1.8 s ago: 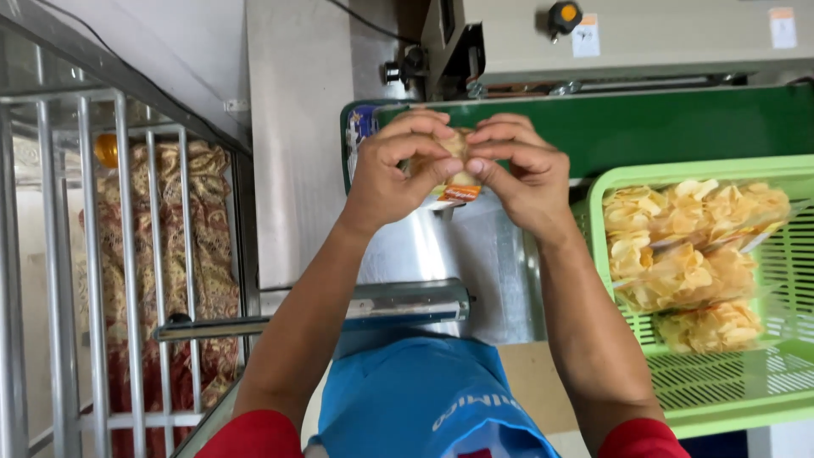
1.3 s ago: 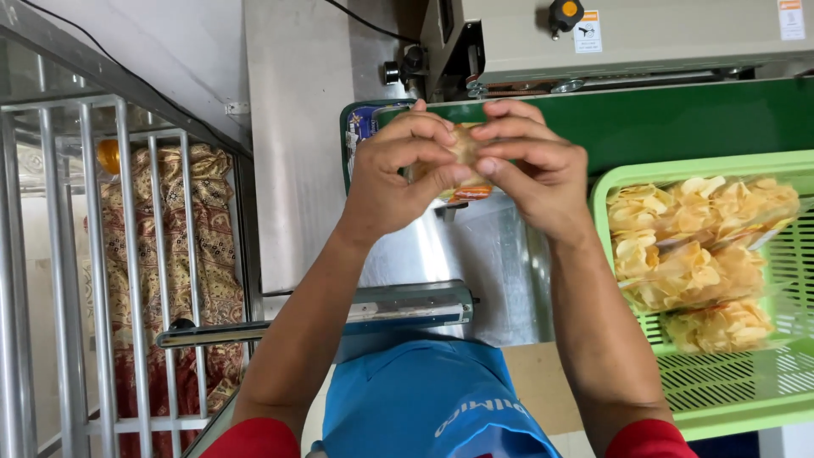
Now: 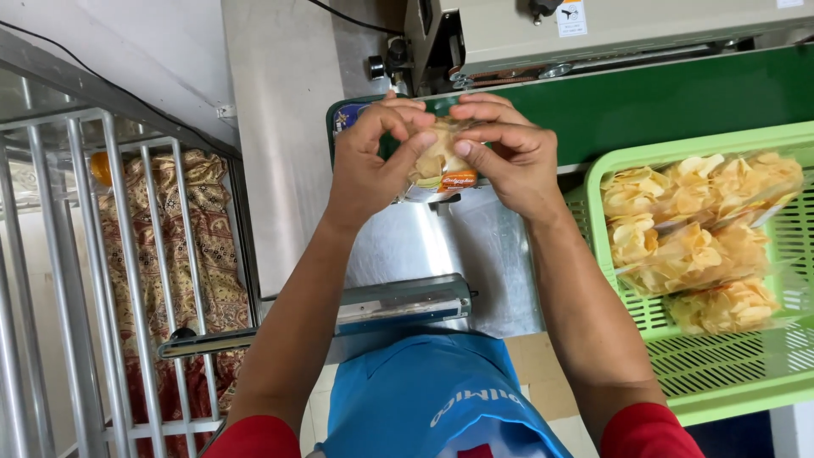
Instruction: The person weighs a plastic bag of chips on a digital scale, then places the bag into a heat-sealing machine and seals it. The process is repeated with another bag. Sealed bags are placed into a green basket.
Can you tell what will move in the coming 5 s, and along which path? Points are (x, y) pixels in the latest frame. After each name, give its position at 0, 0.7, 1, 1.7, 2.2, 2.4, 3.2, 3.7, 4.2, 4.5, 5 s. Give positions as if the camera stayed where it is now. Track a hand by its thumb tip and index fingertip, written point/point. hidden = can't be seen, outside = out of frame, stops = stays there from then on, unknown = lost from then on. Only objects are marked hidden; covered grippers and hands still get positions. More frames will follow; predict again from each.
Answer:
chip bag with orange label: (441, 163) (442, 162) (439, 165) (437, 167) (440, 163) (440, 162) (437, 167) (449, 162) (451, 156) (453, 159) (461, 170)
left hand: (435, 139)/(407, 137) (432, 143)/(426, 153) (437, 155)/(434, 124) (436, 155)/(430, 137) (435, 151)/(431, 132) (436, 147)/(423, 136) (435, 151)/(442, 119) (426, 131)/(424, 122) (429, 137)/(431, 141) (439, 138)/(436, 141) (442, 160)/(445, 151)
right hand: (452, 145)/(457, 135) (456, 145)/(491, 106) (451, 156)/(471, 112) (443, 152)/(450, 127) (455, 146)/(457, 133) (461, 157)/(464, 127) (456, 150)/(461, 129) (468, 132)/(487, 114) (467, 134)/(470, 126) (476, 134)/(473, 127) (484, 158)/(487, 152)

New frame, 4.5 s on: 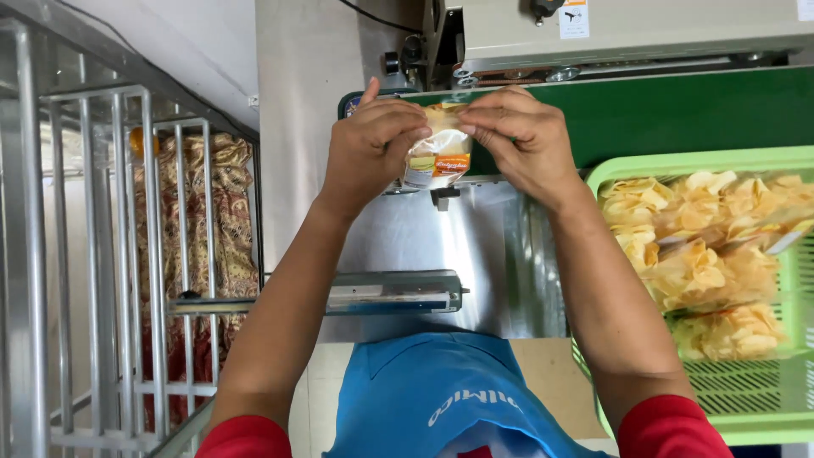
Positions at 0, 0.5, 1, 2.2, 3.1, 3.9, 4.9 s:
chip bag with orange label: (439, 148) (446, 159) (406, 282) (391, 249) (388, 254) (400, 236) (388, 239)
blue-grey heat sealer lever with black knob: (242, 305) (242, 305) (242, 305) (242, 305) (242, 305) (233, 299) (365, 303)
left hand: (427, 126)/(424, 129) (431, 149)/(434, 140) (394, 240)/(401, 236) (380, 297)/(383, 294) (384, 330)/(386, 308) (397, 326)/(388, 303) (393, 333)/(397, 299)
right hand: (462, 125)/(458, 117) (468, 149)/(471, 143) (422, 246)/(418, 247) (404, 305)/(397, 303) (404, 315)/(399, 307) (261, 311)/(251, 289) (408, 289)/(427, 284)

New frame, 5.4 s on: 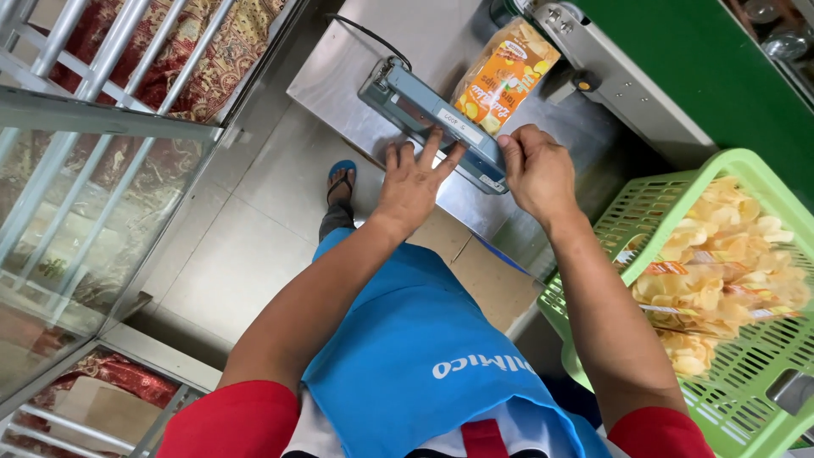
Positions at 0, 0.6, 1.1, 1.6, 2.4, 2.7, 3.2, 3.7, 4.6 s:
chip bag with orange label: (505, 79) (507, 81) (506, 83) (505, 83) (511, 71) (521, 69) (506, 84) (506, 84) (508, 71)
blue-grey heat sealer lever with black knob: (452, 121) (448, 120) (450, 122) (450, 122) (472, 111) (402, 12) (302, 12) stops
left hand: (429, 180)/(461, 149) (429, 177)/(459, 148) (429, 177)/(458, 148) (427, 183)/(458, 150) (427, 181)/(462, 147) (422, 175)/(463, 142) (429, 178)/(452, 161) (449, 127)/(455, 107) (523, 79)/(504, 40)
right hand: (501, 135)/(508, 148) (508, 137)/(509, 147) (514, 137)/(510, 149) (517, 135)/(512, 151) (600, 119)/(545, 100) outside (366, 78)/(364, 54) (475, 151)/(474, 146) (496, 143)/(494, 134)

